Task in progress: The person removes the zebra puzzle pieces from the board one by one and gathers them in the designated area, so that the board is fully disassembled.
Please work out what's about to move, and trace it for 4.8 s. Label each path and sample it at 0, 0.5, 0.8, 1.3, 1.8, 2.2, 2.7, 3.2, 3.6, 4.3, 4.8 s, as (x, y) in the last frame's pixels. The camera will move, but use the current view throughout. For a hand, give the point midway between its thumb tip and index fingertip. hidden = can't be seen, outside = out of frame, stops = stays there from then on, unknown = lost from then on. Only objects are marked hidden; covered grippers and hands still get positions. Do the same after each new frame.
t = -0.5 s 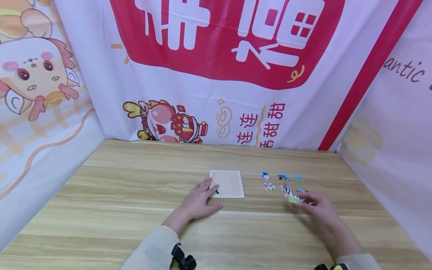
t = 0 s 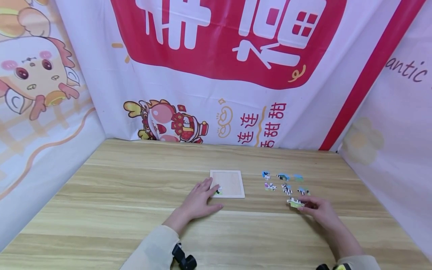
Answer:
right hand: (293, 202) (291, 202) (290, 202) (289, 202) (290, 200) (290, 194) (267, 185) (238, 181) (223, 184) (216, 190) (217, 189)

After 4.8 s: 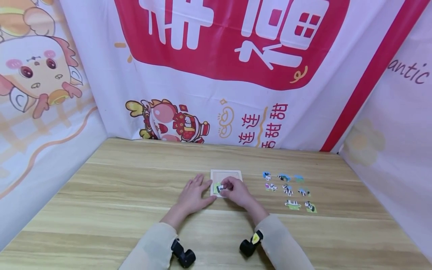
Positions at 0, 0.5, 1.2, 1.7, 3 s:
green corner puzzle piece with dark patch: (219, 189) (218, 189) (221, 186) (242, 183) (273, 197)
right hand: (217, 188) (217, 189) (220, 187) (241, 182) (272, 197)

